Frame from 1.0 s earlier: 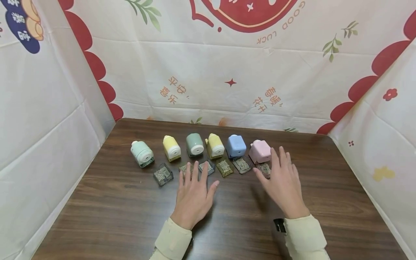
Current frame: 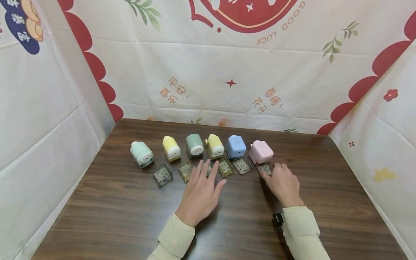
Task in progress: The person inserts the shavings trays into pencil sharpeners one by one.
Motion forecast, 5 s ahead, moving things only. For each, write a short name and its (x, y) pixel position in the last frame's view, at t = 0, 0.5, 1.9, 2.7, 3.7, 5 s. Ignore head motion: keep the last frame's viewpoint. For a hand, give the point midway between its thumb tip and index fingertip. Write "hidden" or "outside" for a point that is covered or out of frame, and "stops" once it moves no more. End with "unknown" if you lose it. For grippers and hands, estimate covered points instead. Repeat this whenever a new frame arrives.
left hand: (228, 170) (263, 153) (270, 154) stops
right hand: (276, 172) (275, 173) (275, 170) (272, 161) (276, 174) (273, 169)

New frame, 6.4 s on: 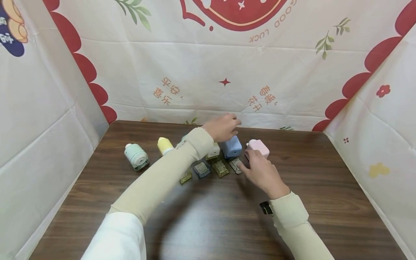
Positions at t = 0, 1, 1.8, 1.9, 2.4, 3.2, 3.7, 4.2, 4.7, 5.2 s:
clear gray shavings tray: (236, 166) (236, 165) (237, 164) (237, 164) (236, 161) (236, 159) stops
left hand: (246, 129) (244, 138) (245, 148) stops
right hand: (249, 158) (248, 165) (248, 165) (248, 166) (244, 163) (244, 157) (247, 169) (244, 169) (243, 165) (243, 164)

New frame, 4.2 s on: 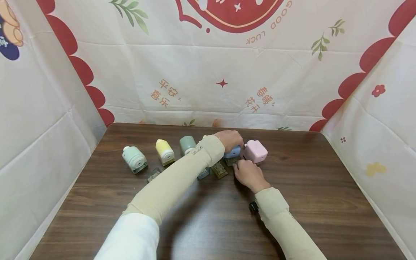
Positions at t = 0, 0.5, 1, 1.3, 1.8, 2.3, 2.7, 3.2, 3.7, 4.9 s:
yellow translucent shavings tray: (220, 170) (220, 170) (220, 170) (220, 170) (220, 170) (220, 170) (218, 169) (218, 168) (218, 168) (213, 162)
left hand: (244, 148) (244, 150) (243, 150) (244, 149) (243, 148) (242, 141) (229, 134) (220, 147) stops
right hand: (243, 169) (241, 166) (242, 165) (243, 165) (246, 162) (232, 171) (228, 175) (229, 173) (229, 174) (221, 165)

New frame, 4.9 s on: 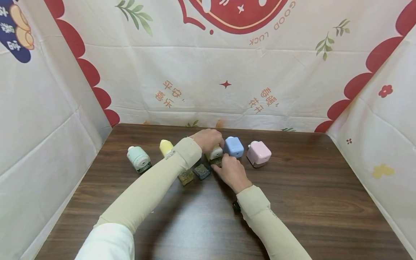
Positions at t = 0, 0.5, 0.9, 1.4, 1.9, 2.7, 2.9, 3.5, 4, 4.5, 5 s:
left hand: (223, 148) (224, 148) (224, 148) (224, 149) (224, 149) (224, 149) (224, 148) (228, 147) (216, 137) (198, 137) (201, 150)
right hand: (224, 166) (228, 163) (228, 170) (225, 172) (225, 171) (224, 169) (225, 168) (228, 163) (217, 161) (210, 173) (211, 173)

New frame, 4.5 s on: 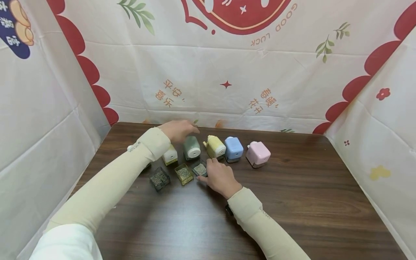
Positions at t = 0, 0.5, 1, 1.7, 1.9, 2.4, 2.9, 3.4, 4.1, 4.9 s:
blue-green translucent shavings tray: (200, 170) (200, 170) (200, 168) (197, 162) stops
left hand: (198, 137) (201, 150) stops
right hand: (210, 173) (210, 173) (211, 171) (206, 162) (205, 160) (204, 154) (207, 158) (207, 169) (202, 169) (203, 170)

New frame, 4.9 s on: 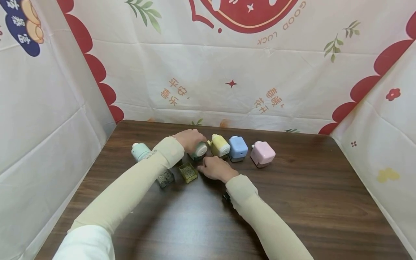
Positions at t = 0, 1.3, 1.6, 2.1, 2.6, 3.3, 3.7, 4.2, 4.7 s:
yellow pencil sharpener: hidden (173, 153) (174, 153) (177, 154) (181, 156) stops
yellow translucent shavings tray: (188, 173) (187, 172) (188, 173) (192, 171) (187, 167) (182, 164) stops
left hand: (207, 147) (188, 142) (182, 149) (185, 154) stops
right hand: (208, 169) (196, 175) (197, 175) (201, 174) (198, 172) (191, 168) (190, 167) (198, 175) (192, 176)

